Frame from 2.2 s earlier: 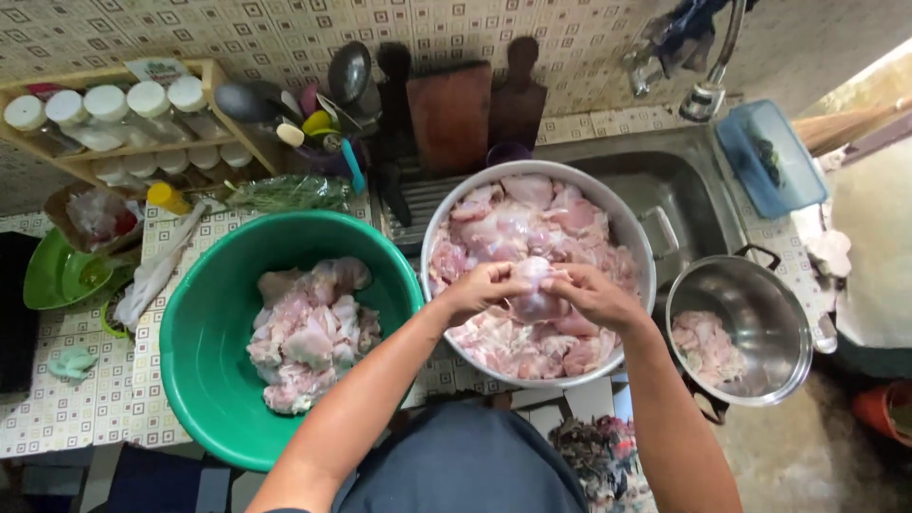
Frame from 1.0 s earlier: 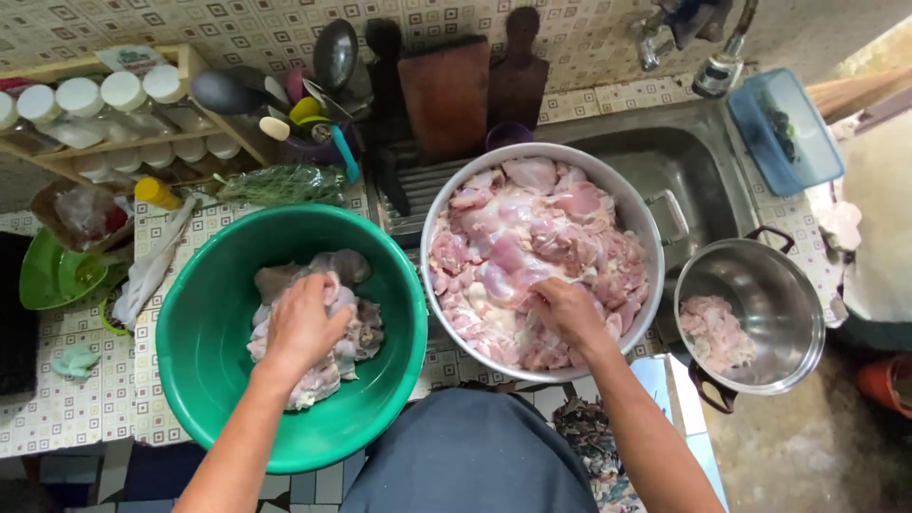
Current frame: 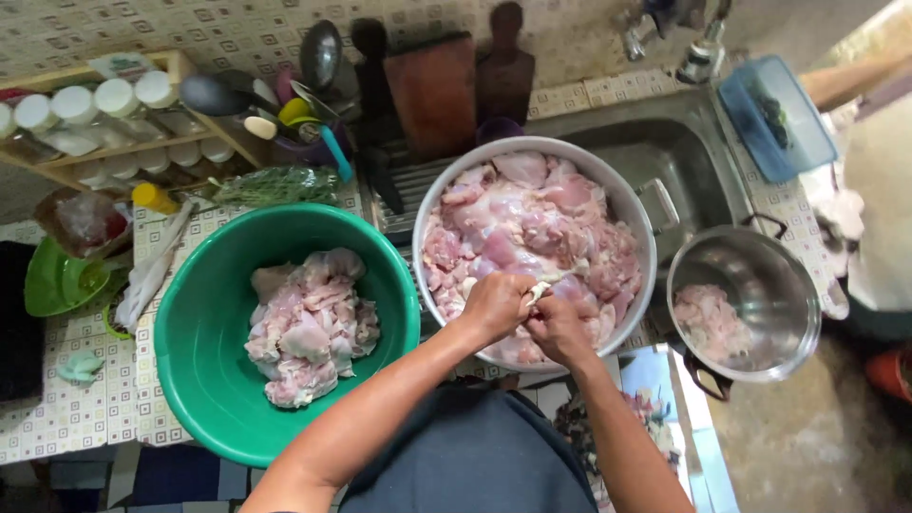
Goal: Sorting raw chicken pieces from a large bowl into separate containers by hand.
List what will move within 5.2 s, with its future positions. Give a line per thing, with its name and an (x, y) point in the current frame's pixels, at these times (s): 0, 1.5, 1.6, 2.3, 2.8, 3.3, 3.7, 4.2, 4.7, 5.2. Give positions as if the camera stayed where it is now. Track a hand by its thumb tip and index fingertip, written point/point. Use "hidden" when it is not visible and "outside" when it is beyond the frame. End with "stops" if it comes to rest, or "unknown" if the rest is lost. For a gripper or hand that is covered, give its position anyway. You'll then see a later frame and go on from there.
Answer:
raw chicken piece with white fat: (533, 299) (323, 316) (332, 318) hidden hidden hidden hidden hidden hidden hidden
raw chicken thigh: hidden (570, 297) (570, 297) (573, 283) (528, 300) (523, 290) (508, 298) (495, 297) (507, 294) (507, 297)
left hand: (532, 297)/(530, 305) (352, 330)/(335, 306) (362, 323)/(343, 303) (522, 335)/(514, 284) (522, 311)/(524, 298) (515, 302)/(516, 307) (504, 310)/(505, 316) (487, 304)/(482, 293) (505, 296)/(497, 292) (509, 305)/(494, 306)
right hand: (527, 320)/(524, 316) (749, 339)/(740, 304) (709, 295)/(716, 292) (587, 263)/(577, 263) (537, 310)/(542, 305) (535, 282)/(542, 295) (532, 267)/(539, 276) (546, 248)/(544, 259) (521, 295)/(519, 291) (516, 299)/(529, 297)

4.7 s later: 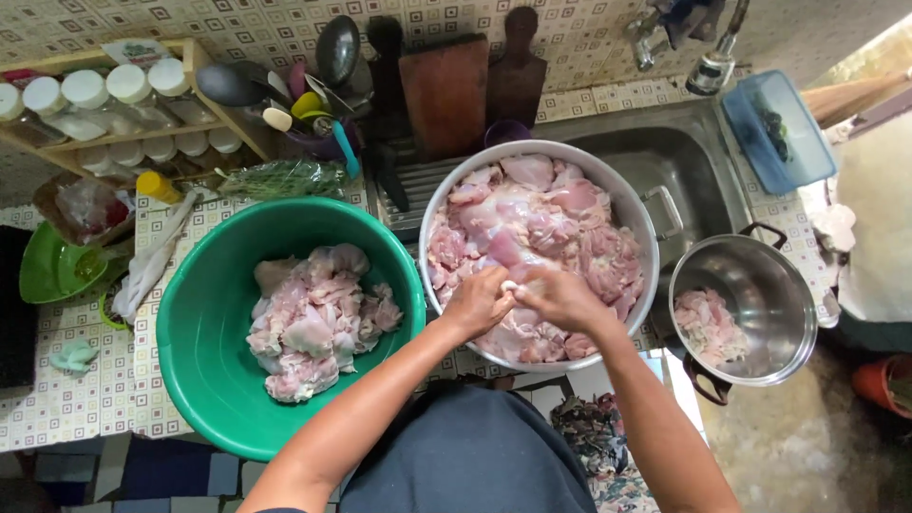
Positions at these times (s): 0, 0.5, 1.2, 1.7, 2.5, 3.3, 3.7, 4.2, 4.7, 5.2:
raw chicken thigh: (510, 294) (508, 297) (526, 293) (514, 299) (525, 289) (516, 291) (489, 316) (314, 314) stops
small scrap of chicken fat: hidden hidden hidden hidden hidden hidden (618, 255) (748, 314) (726, 323) (745, 312)
left hand: (508, 295)/(501, 291) (512, 305)/(497, 305) (536, 295)/(516, 298) (516, 306)/(501, 308) (528, 299)/(521, 282) (516, 310)/(502, 314) (483, 323)/(478, 326) (321, 320)/(305, 335) (353, 309)/(337, 276) (377, 309)/(369, 278)
right hand: (525, 295)/(523, 290) (518, 299)/(531, 297) (536, 291)/(545, 293) (566, 278)/(575, 279) (549, 280)/(560, 284) (527, 289)/(530, 290) (614, 252)/(622, 260) (761, 327)/(748, 301) (741, 323)/(731, 318) (777, 292)/(739, 316)

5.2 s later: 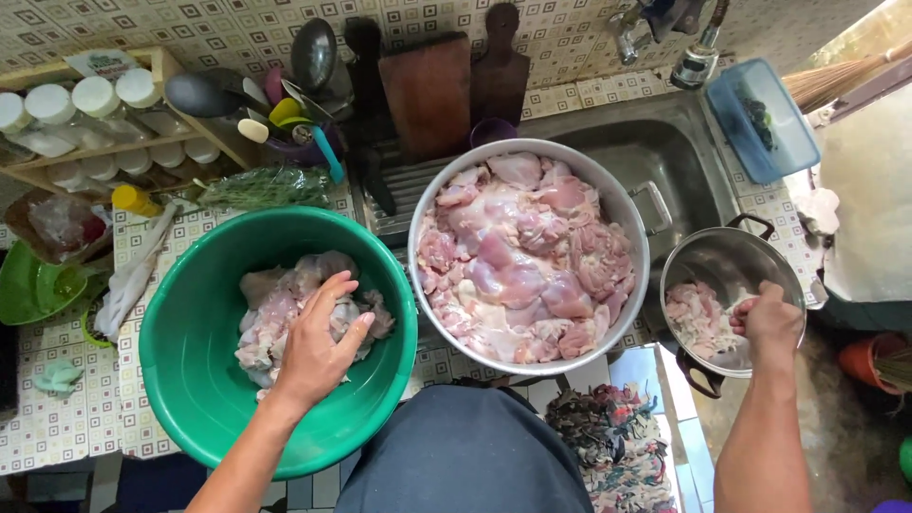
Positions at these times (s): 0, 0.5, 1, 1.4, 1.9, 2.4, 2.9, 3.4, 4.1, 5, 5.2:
small scrap of chicken fat: (738, 305) (719, 334) hidden hidden hidden hidden hidden hidden hidden hidden hidden
pink chicken piece with skin: (566, 296) (566, 296) (527, 291) (541, 297) (519, 266) (504, 292) (502, 291) (499, 293) (504, 285) (499, 294) (463, 298)
long strip of chicken skin: hidden hidden hidden hidden (526, 246) (507, 278) (513, 277) (513, 266) (524, 263) (549, 266) (584, 242)
left hand: (367, 319)/(357, 287) (431, 318)/(423, 279) (444, 319)/(439, 282) (519, 300)/(537, 263) (509, 256)/(514, 251) (501, 311)/(502, 287) (510, 304)/(493, 307) (501, 300)/(489, 305) (502, 304)/(502, 285) (503, 296)/(497, 297) (456, 307)/(454, 299)
right hand: (769, 285)/(732, 309) (542, 339)/(538, 316) (516, 312)/(521, 314) (568, 295)/(557, 288) (581, 262)/(571, 249) (517, 288)/(520, 285) (525, 275)/(531, 278) (524, 253)/(531, 261) (523, 264)/(529, 251) (582, 244)/(590, 252) (613, 239)/(619, 248)

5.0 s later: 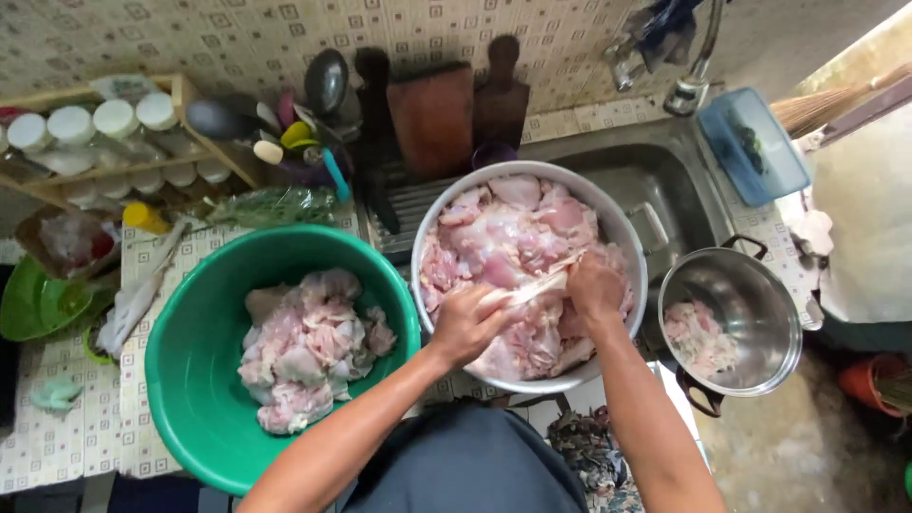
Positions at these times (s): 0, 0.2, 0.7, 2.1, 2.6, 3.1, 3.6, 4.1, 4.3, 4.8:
pink chicken piece with skin: (499, 309) (466, 312) (324, 305) (329, 311) stops
long strip of chicken skin: (549, 282) (582, 259) (749, 281) (719, 342) (719, 342) (719, 342) (719, 342) hidden hidden hidden
raw chicken drumstick: hidden hidden hidden (519, 308) (498, 311) (483, 299) (493, 294) (468, 292) (462, 288) (482, 285)
ragged fatty chicken thigh: hidden hidden hidden (539, 333) (559, 313) (566, 291) (534, 300) (628, 287) (648, 295) (601, 290)
left hand: (504, 310)/(498, 312) (459, 320)/(457, 313) (353, 328)/(331, 305) (536, 317)/(524, 310) (502, 309)/(492, 309) (495, 294)/(478, 285) (504, 318)/(499, 298) (488, 318)/(480, 301) (474, 304)/(466, 299) (471, 302)/(464, 267)
right hand: (580, 261)/(588, 268) (610, 256)/(616, 265) (787, 281)/(779, 289) (553, 282)/(556, 299) (591, 259)/(600, 270) (602, 236)/(590, 247) (509, 311)/(522, 315) (670, 270)/(659, 278) (680, 273)/(655, 278) (604, 299)/(605, 286)

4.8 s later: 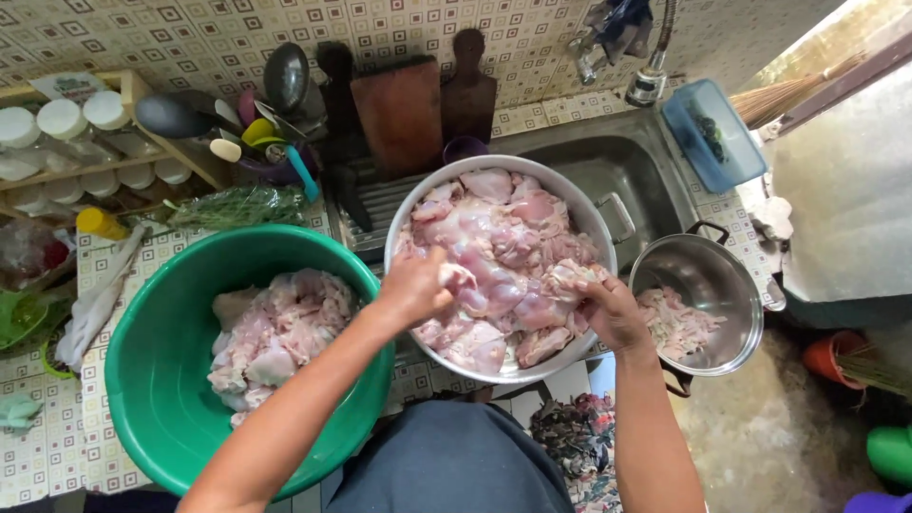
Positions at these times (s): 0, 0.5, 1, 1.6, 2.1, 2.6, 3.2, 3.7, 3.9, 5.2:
raw chicken drumstick: (456, 282) (267, 308) (233, 313) stops
ragged fatty chicken thigh: (573, 282) (536, 289) (517, 304) (495, 306) (451, 302) (449, 320) (474, 314) (477, 319) (466, 315) (484, 333)
thin white strip of chicken skin: hidden hidden hidden hidden hidden hidden hidden (484, 296) (475, 290) (510, 299)
left hand: (447, 300)/(438, 265) (284, 324)/(259, 306) (497, 311)/(500, 299) (485, 322)/(490, 317) (436, 314)/(446, 299) (440, 327)/(443, 329) (471, 321)/(460, 324) (476, 325)/(466, 332) (462, 319)/(453, 330) (475, 333)/(468, 341)
right hand: (576, 290)/(576, 278) (531, 302)/(532, 279) (503, 316)/(504, 296) (505, 312)/(506, 288) (602, 278)/(605, 271) (635, 288)/(639, 281) (477, 313)/(489, 320) (495, 273)/(506, 290) (494, 266)/(497, 281) (516, 278)/(522, 297)

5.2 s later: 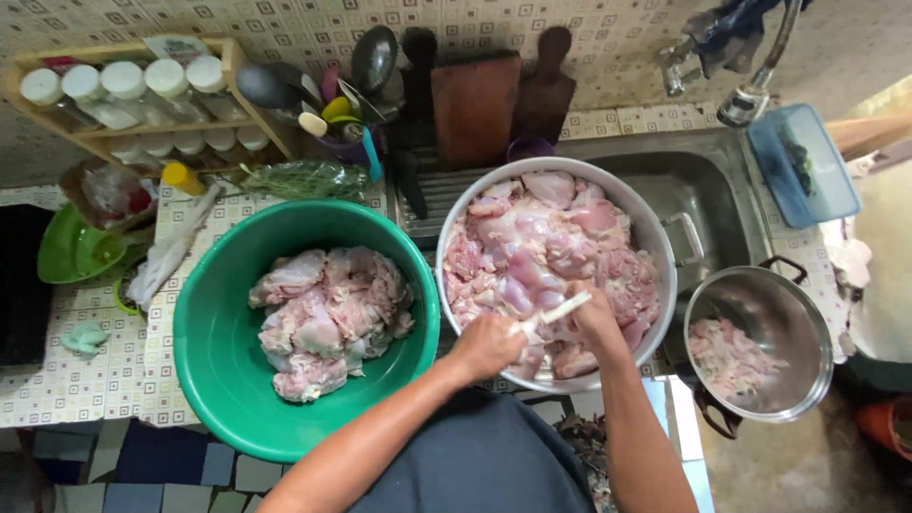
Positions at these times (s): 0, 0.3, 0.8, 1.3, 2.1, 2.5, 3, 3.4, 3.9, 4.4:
ragged fatty chicken thigh: (522, 336) (510, 327) (471, 300) (353, 292) (318, 318) stops
thin white strip of chicken skin: (561, 308) (576, 302) (615, 286) (747, 370) hidden hidden hidden hidden hidden hidden
small pink chicken piece: hidden hidden hidden hidden (575, 273) (553, 288) (550, 294) (534, 311) (534, 308) (526, 304)
left hand: (522, 336)/(513, 343) (519, 314)/(518, 324) (483, 307)/(478, 315) (405, 308)/(382, 267) (571, 287)/(571, 276) (538, 282)/(551, 275) (522, 299)/(525, 285) (531, 300)/(538, 305) (540, 301)/(537, 305) (522, 294)/(523, 296)
right hand: (569, 287)/(573, 308) (562, 276)/(563, 310) (614, 289)/(624, 271) (766, 361)/(761, 364) (689, 327)/(702, 321) (574, 295)/(569, 274) (582, 300)/(578, 296) (534, 322)/(541, 296) (531, 313)/(533, 304) (543, 297)/(534, 292)

